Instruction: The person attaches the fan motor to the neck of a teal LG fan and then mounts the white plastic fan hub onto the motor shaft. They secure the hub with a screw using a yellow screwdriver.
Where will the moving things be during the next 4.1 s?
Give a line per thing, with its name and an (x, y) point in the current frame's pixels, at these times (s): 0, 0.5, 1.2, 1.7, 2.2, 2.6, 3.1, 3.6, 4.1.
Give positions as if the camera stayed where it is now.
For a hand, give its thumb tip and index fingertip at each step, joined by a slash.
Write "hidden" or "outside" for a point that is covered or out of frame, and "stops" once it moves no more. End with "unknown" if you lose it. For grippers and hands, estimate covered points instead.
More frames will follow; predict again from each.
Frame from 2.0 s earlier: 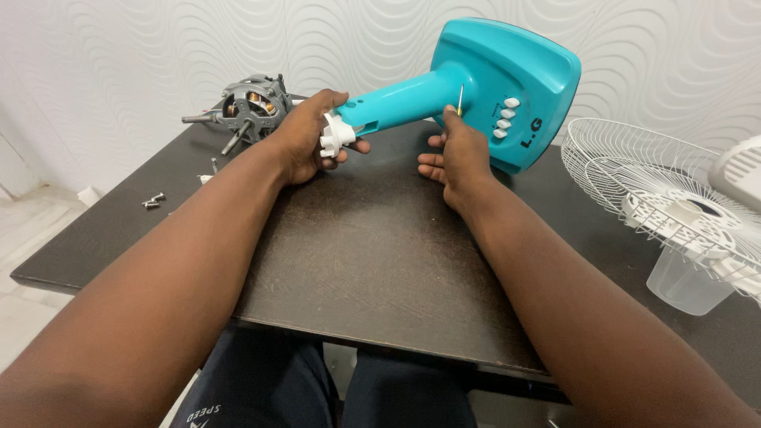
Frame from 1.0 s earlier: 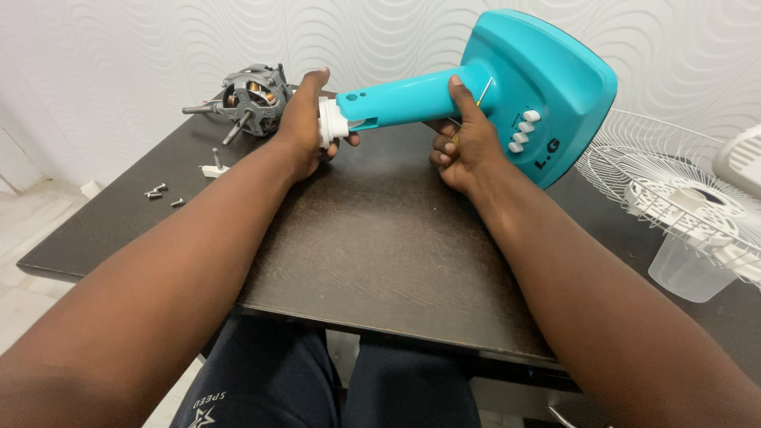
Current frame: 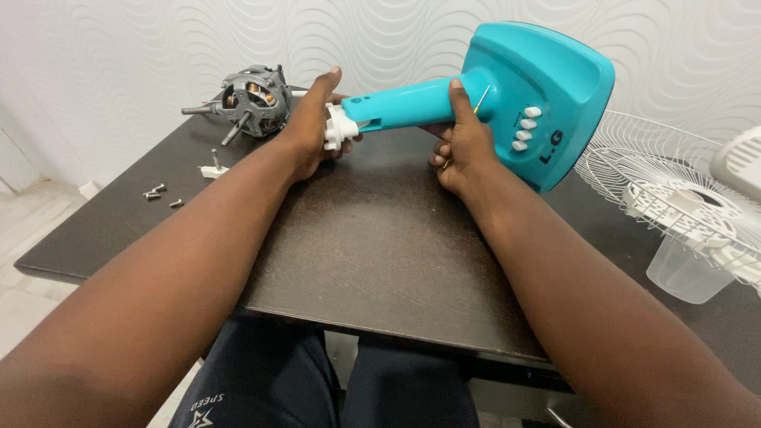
teal fan stand: (491, 93) (498, 98) (503, 98) stops
yellow screwdriver: (476, 111) (487, 117) (490, 118) (390, 145) (383, 151) (374, 149) (349, 161) (311, 164) (303, 168)
left hand: (334, 73)/(356, 106) (365, 135)/(351, 93) (362, 127)/(346, 102) (358, 124)/(343, 107) (365, 114)/(360, 112) (380, 162)/(365, 155) (353, 172)/(338, 164) (306, 167)/(295, 165) (274, 130)/(265, 133)
right hand: (457, 81)/(442, 110) (470, 85)/(453, 111) (479, 102)/(474, 121) (392, 112)/(386, 135) (393, 124)/(408, 107) (394, 126)/(394, 129) (386, 134)/(390, 137) stops

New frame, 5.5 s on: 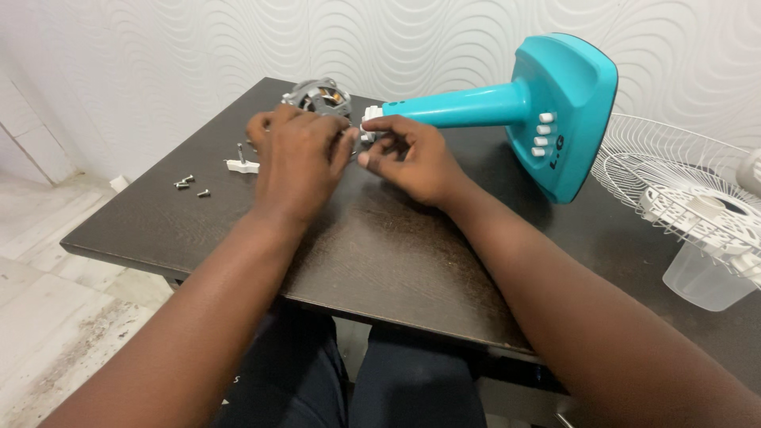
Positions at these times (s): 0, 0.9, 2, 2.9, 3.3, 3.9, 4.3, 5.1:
grey metal fan motor: (316, 105) (338, 113) (351, 118) (363, 122) (348, 122) (343, 128) (353, 128) (353, 128)
left hand: (357, 136)/(344, 132) (341, 147)/(318, 128) (289, 138)/(268, 132) (383, 104)/(361, 84) (371, 115)/(344, 90) (409, 124)/(410, 108) (495, 166)/(503, 154) (548, 187)/(546, 184)
right hand: (367, 162)/(366, 132) (389, 119)/(385, 113) (417, 108)/(410, 113) (418, 118)/(412, 128) (401, 130)/(401, 142) (425, 137)/(420, 149) (497, 175)/(485, 181) (537, 208)/(528, 207)

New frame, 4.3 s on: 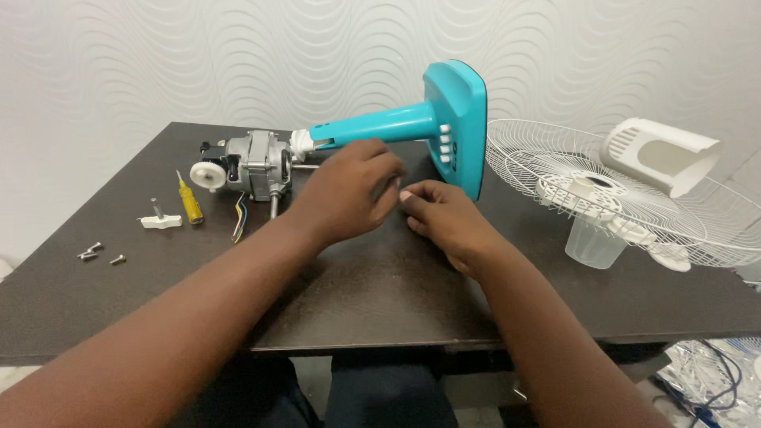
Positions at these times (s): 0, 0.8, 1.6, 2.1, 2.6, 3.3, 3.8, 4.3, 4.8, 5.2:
round white slotted plastic hub: (578, 196) (578, 196) (578, 196) (578, 196) (578, 196) (580, 189) (592, 177) (596, 129) (538, 149) (446, 214)
left hand: (393, 184)/(398, 174) (443, 196)/(443, 193) (472, 201)/(462, 196) (507, 204)/(489, 204) (587, 166)/(572, 153) (587, 187)/(571, 172) (587, 186)/(569, 169) (598, 152)/(589, 123) (519, 133)/(510, 133) (426, 179)/(416, 186)
right hand: (400, 192)/(392, 198) (438, 215)/(432, 215) (481, 210)/(474, 215) (496, 199)/(481, 206) (601, 155)/(601, 154) (594, 194)/(603, 190) (610, 174)/(617, 165) (627, 127)/(624, 114) (566, 146)/(570, 138) (455, 212)/(469, 209)

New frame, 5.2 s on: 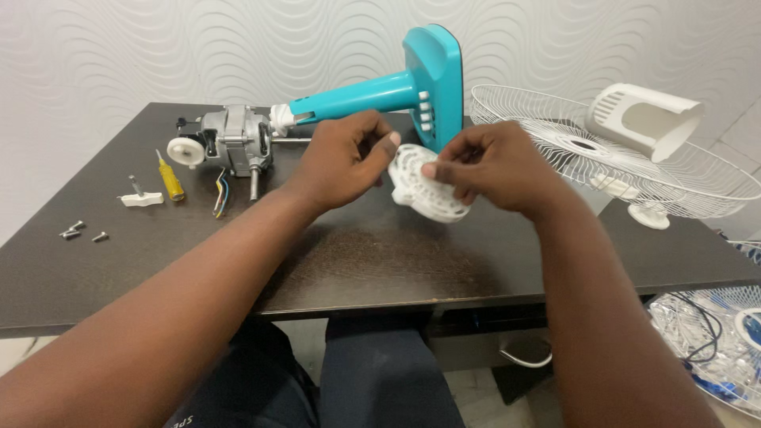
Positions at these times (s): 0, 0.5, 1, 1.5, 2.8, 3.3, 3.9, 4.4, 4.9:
grey metal fan motor: (234, 139) (234, 139) (234, 139) (224, 146) (247, 143) stops
round white slotted plastic hub: (428, 183) (361, 179) (339, 173) (336, 144) (282, 136) (284, 137) (275, 138) stops
left hand: (398, 140)/(390, 149) (325, 115)/(318, 116) (224, 92)/(212, 96) (217, 94)/(208, 105) (232, 106)/(230, 115) (230, 103)/(234, 111) (232, 102)/(242, 111) (242, 101)/(243, 113) (240, 102)/(238, 110)
right hand: (429, 173)/(445, 172) (355, 171)/(375, 170) (334, 165)/(347, 161) (345, 132)/(350, 131) (295, 140)/(302, 124) (294, 137)/(299, 129) (283, 144)/(297, 117) (284, 139)/(295, 147) (273, 144)/(283, 154)

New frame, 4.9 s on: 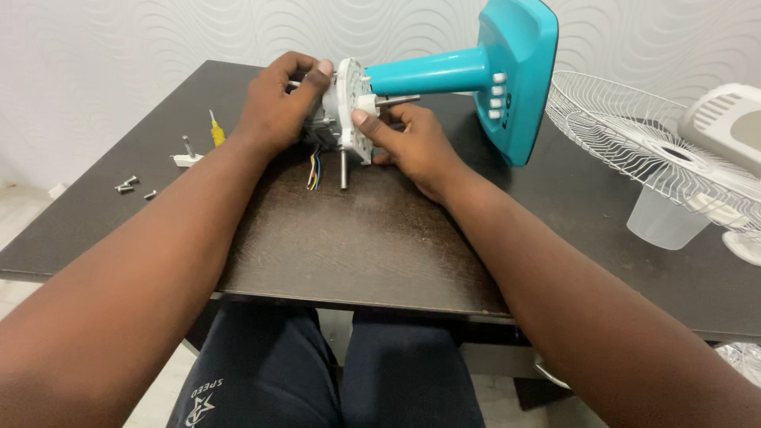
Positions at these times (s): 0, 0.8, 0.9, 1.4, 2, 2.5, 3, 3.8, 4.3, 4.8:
grey metal fan motor: (327, 112) (316, 108) (312, 108) (292, 105) (307, 99) (317, 113) (316, 115) (332, 113) (352, 94) (352, 97)
round white slotted plastic hub: (356, 108) (344, 90) (337, 92) (303, 64) (325, 65) (322, 130) (318, 132) (335, 121) (363, 81) (360, 88)
left hand: (327, 65)/(321, 74) (301, 56)/(321, 67) (289, 50)/(313, 62) (241, 49)/(269, 48) (264, 42)/(289, 48) (301, 43)/(311, 62) (327, 72)/(327, 82) (287, 33)/(328, 62) (349, 82)/(342, 46) (327, 78)/(321, 59)
right hand: (357, 116)/(362, 128) (350, 107)/(364, 81) (339, 115)/(359, 93) (334, 122)/(359, 81) (366, 101)/(356, 109) (371, 104)/(374, 113) (354, 126)/(372, 131) (370, 104)/(382, 118) (406, 76)/(403, 97) (414, 69)/(404, 87)

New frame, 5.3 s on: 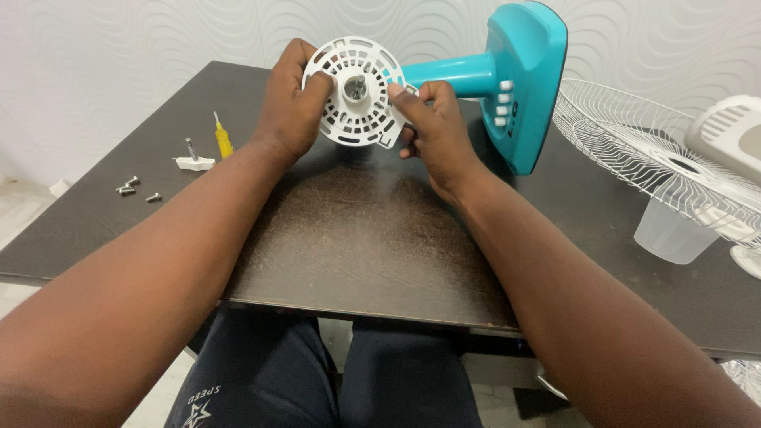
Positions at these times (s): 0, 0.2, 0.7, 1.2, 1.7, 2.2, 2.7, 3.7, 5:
left hand: (325, 79)/(324, 75) (327, 77)/(323, 72) (325, 74)/(323, 71) (322, 77)/(325, 78) (322, 74)/(321, 74) (324, 75)/(321, 73) (328, 77)/(323, 75) (338, 60)/(327, 62) (339, 61)/(333, 57)
right hand: (396, 86)/(414, 98) (395, 91)/(406, 100) (391, 101)/(396, 101) (389, 100)/(399, 106) (386, 107)/(391, 103) (388, 108)/(392, 106) (387, 111)/(382, 133) (394, 96)/(384, 127) (398, 85)/(385, 126)

